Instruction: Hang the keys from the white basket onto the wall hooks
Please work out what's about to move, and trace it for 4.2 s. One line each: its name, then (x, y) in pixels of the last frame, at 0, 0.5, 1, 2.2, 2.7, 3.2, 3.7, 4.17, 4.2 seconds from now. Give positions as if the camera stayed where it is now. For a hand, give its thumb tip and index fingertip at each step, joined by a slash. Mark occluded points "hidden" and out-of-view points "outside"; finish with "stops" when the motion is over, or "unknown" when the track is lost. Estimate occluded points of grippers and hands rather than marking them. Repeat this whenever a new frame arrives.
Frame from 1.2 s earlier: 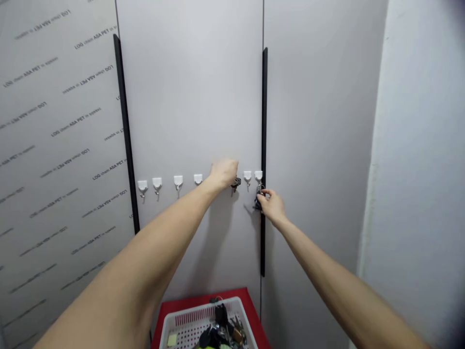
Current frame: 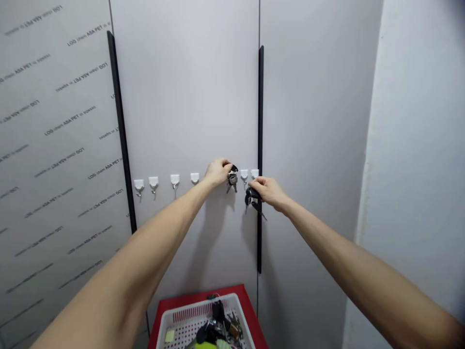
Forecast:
lanyard keychain with green charms: (211, 345) (211, 345) (211, 345) (211, 345) (211, 345) (202, 348) (195, 321) (183, 322) (183, 322)
keys with rounded black head: (250, 196) (219, 298) hidden hidden hidden hidden hidden hidden hidden
small bunch of black-headed keys: (232, 177) (209, 298) hidden hidden hidden hidden hidden hidden hidden
bunch of dark keys: (256, 200) (223, 301) hidden hidden hidden hidden hidden hidden hidden
left hand: (230, 166)/(233, 168) (207, 292)/(211, 295) (168, 222)/(171, 243) (185, 314)/(185, 325) (196, 347)/(196, 327) (183, 325)/(184, 313) (196, 332)/(195, 312) (180, 312)/(183, 311) (180, 312)/(182, 312)
right hand: (250, 184)/(253, 190) (214, 287)/(215, 294) (207, 215)/(205, 238) (219, 301)/(219, 305) (215, 309)/(210, 303) outside (210, 299)/(210, 305) (194, 336)/(193, 318) (194, 335)/(194, 317)

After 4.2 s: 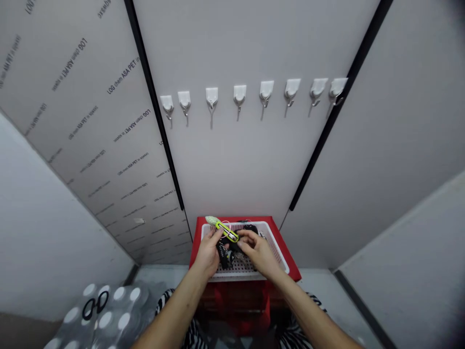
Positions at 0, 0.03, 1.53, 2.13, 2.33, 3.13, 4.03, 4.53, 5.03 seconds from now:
lanyard keychain with green charms: (225, 234) (225, 234) (244, 235) (188, 190) (180, 175) (180, 171) stops
left hand: (224, 228)/(226, 227) (224, 227)/(225, 227) (233, 217)/(239, 211) (173, 150)/(177, 149) (161, 127)/(164, 130) (166, 141)/(166, 136) (225, 246)/(230, 242) (227, 238)/(229, 236) (218, 238)/(221, 234)
right hand: (238, 244)/(235, 233) (238, 244)/(235, 232) (227, 203)/(230, 204) (183, 138)/(191, 138) (159, 111)/(166, 113) (173, 134)/(176, 136) (251, 237)/(248, 237) (270, 242)/(265, 241) (260, 238)/(253, 237)

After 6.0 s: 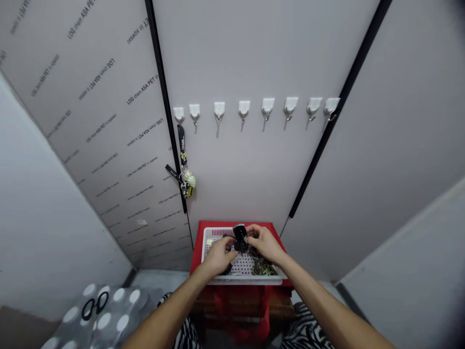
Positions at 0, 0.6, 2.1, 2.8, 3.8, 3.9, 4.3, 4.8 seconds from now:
car key fob with leather strap: (240, 238) (240, 231) (227, 217) (194, 151) (198, 163) stops
left hand: (235, 254)/(237, 243) (232, 249)/(239, 252) (225, 227)/(228, 231) (195, 145)/(199, 150) (223, 250)/(228, 240) (225, 251)/(229, 237) (225, 247)/(229, 245) (219, 238)/(222, 236)
right hand: (247, 240)/(244, 235) (244, 231)/(242, 233) (224, 211)/(223, 212) (190, 132)/(187, 130) (248, 247)/(243, 241) (248, 252)/(243, 240) (245, 246)/(244, 248) (255, 237)/(255, 242)

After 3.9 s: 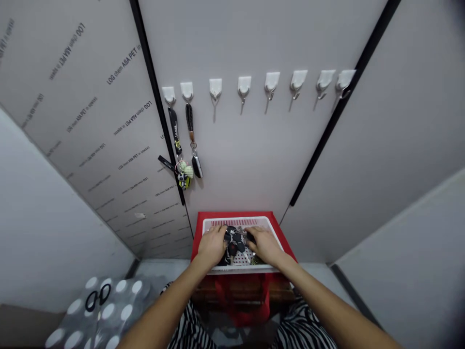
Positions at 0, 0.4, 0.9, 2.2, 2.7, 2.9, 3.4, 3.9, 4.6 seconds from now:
keys with green wheel charm: (265, 260) (265, 260) (265, 260) hidden (248, 250) (250, 251) (258, 236) (248, 226) (230, 209)
left hand: (225, 243)/(230, 229) (226, 239)/(230, 237) (219, 230)/(223, 229) unknown
right hand: (249, 243)/(244, 231) (247, 238)/(245, 239) (256, 228)/(257, 233) unknown

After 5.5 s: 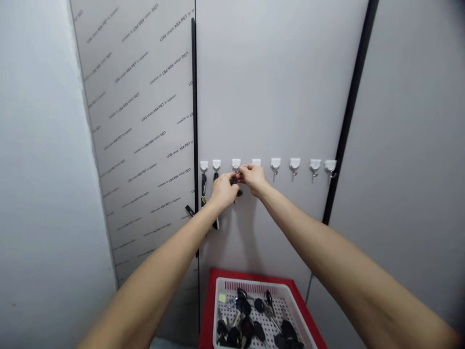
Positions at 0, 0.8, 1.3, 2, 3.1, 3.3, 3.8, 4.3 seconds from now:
keys with green wheel charm: (237, 184) (236, 195) stops
black keys with metal clip: hidden hidden hidden hidden (244, 320) (245, 311) (257, 252) (255, 196)
left hand: (234, 188)/(239, 178) (242, 314)/(245, 302) (247, 316)/(249, 308) (254, 286)/(253, 281) (236, 305)/(239, 305) (238, 306)/(243, 305) (251, 231)/(255, 224) (253, 196)/(257, 187)
right hand: (239, 169)/(239, 172) (275, 311)/(269, 304) (265, 298)/(262, 287) (266, 273)/(265, 274) (252, 309)/(243, 295) (252, 310)/(243, 297) (259, 235)/(255, 240) (257, 179)/(255, 184)

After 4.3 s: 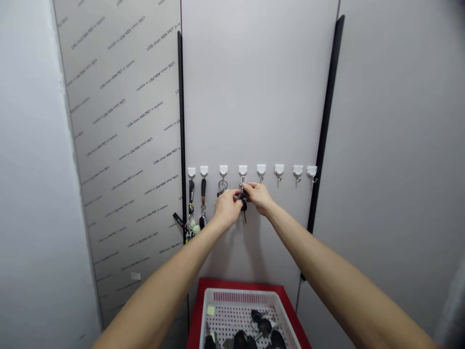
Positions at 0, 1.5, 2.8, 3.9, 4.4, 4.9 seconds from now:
keys with rounded black head: hidden (255, 310) (263, 186) (259, 193) stops
small bunch of black-headed keys: (261, 322) (261, 322) (261, 322) (261, 322) (253, 316) (253, 316)
left hand: (238, 202)/(243, 193) (248, 316)/(250, 300) (264, 205)/(265, 191) outside/(236, 335) (229, 338)/(236, 332) (234, 338)/(241, 333)
right hand: (242, 185)/(240, 189) (253, 295)/(253, 299) (268, 176)/(268, 179) (262, 329)/(262, 329) (259, 326)/(259, 330) (257, 320)/(256, 327)

